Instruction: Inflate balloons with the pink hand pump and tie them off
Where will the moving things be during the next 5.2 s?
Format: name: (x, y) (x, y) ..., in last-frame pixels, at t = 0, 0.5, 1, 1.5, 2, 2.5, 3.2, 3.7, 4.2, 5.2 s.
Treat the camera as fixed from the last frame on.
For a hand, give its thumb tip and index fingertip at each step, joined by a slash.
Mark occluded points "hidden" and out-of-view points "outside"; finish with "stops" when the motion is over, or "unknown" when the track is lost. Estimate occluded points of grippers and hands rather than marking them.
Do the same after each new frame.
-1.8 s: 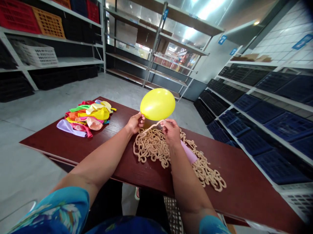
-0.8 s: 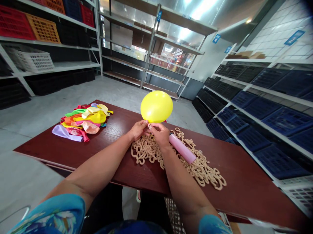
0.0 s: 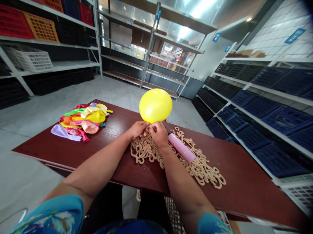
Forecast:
bright yellow balloon: (156, 106) (158, 108) (166, 111) (157, 102) (176, 104) (153, 109) (153, 109) (152, 109) (153, 103) (151, 102)
beige string piece: (150, 127) (151, 123) (132, 112) (146, 119) (147, 120) (144, 124) (149, 125) (150, 125) (149, 124) (154, 127)
left hand: (151, 124)/(150, 127) (147, 123)/(146, 127) (146, 118)/(143, 124) (148, 120)/(145, 123) (149, 121)/(145, 124) unknown
right hand: (152, 128)/(151, 128) (158, 121)/(158, 121) (139, 109)/(138, 101) (149, 124)/(147, 122) (147, 125)/(146, 125) (146, 126)/(146, 128) (150, 125)/(150, 125) (153, 124)/(153, 126) (151, 125)/(150, 125) (158, 124)/(157, 124)

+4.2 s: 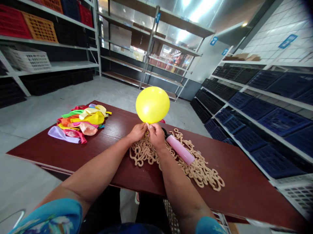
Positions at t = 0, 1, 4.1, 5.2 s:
pale cream balloon: (100, 109) (100, 109) (111, 104) (134, 120)
left hand: (148, 124)/(148, 130) (152, 128)/(148, 135) (113, 100)/(115, 99) (136, 119)/(137, 116)
right hand: (151, 126)/(150, 127) (157, 126)/(156, 126) (148, 131)/(146, 131) (172, 132)/(173, 131)

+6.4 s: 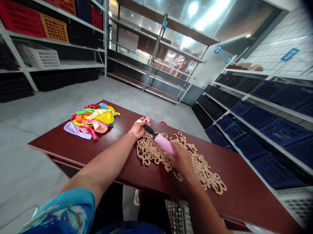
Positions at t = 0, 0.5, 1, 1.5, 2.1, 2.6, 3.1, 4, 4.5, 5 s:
pale cream balloon: (140, 121) (132, 118) (124, 121) (138, 106) (117, 53) (135, 91) (114, 55) (132, 76) (144, 68) (135, 61)
pink hand pump: (163, 142) (153, 132) (149, 132) (156, 128) (159, 124) (157, 127) (158, 126) (159, 128) (163, 126) (160, 124)
left hand: (146, 121)/(143, 117) (133, 113)/(134, 114) (136, 116)/(139, 113) (147, 98)/(153, 104) (134, 61)/(138, 76) (150, 93)/(150, 104) (137, 66)/(137, 81) (151, 85)/(147, 98) (163, 83)/(158, 95) (155, 78)/(151, 88)
right hand: (168, 151)/(170, 141) (158, 141)/(162, 130) (157, 141)/(161, 135) (156, 138)/(162, 132) (159, 136)/(164, 130) (159, 137)/(163, 132) (159, 136)/(163, 131) (161, 137)/(165, 132) (163, 135)/(167, 131) (161, 135)/(165, 130)

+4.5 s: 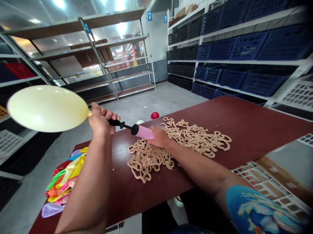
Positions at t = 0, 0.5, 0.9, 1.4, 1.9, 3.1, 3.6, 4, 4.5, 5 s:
pale cream balloon: (48, 109) (25, 113) outside (67, 132) outside outside (47, 137) outside (51, 139) outside
left hand: (94, 102)/(102, 116) (81, 104)/(86, 116) (58, 106)/(67, 118) (104, 115)/(111, 126) (43, 103)/(55, 118) (70, 109)/(81, 121) (94, 118)/(105, 129) (36, 105)/(55, 121) (99, 120)/(109, 130) (49, 108)/(63, 121)

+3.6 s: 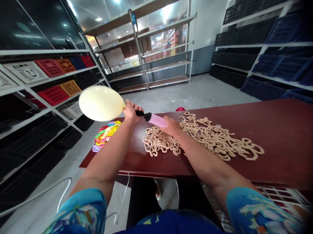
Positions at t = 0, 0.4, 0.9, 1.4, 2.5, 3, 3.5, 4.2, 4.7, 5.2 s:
pale cream balloon: (101, 103) (57, 86) (103, 105) (59, 84) (59, 93) (104, 103) (58, 77) (94, 100) (76, 97) (98, 101)
left hand: (127, 98)/(132, 107) (99, 83)/(106, 95) (129, 100)/(135, 109) (104, 86)/(110, 96) (102, 89)/(108, 96) (133, 103)/(138, 106) (107, 87)/(113, 88) (128, 100)/(134, 102) (114, 95)/(121, 98) (128, 100)/(133, 103)

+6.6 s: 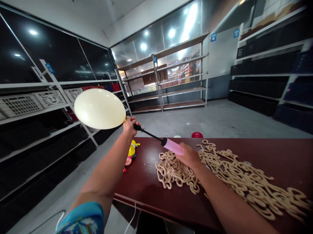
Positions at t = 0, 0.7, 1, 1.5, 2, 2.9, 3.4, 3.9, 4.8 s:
pale cream balloon: (100, 109) (117, 120) (98, 108) (122, 130) (130, 138) (150, 127) (164, 127) (183, 126) (165, 131)
pink hand pump: (169, 145) (170, 146) (169, 145) (170, 149) (181, 159) (208, 164) stops
left hand: (128, 115)/(133, 118) (142, 124)/(146, 126) (128, 116)/(132, 118) (147, 132)/(151, 134) (154, 141)/(154, 145) (162, 147)/(159, 147) unknown
right hand: (179, 153)/(180, 148) (178, 154)/(180, 148) (179, 153)/(181, 147) (176, 156)/(180, 147) (169, 160)/(166, 153) (160, 154)/(161, 145) unknown

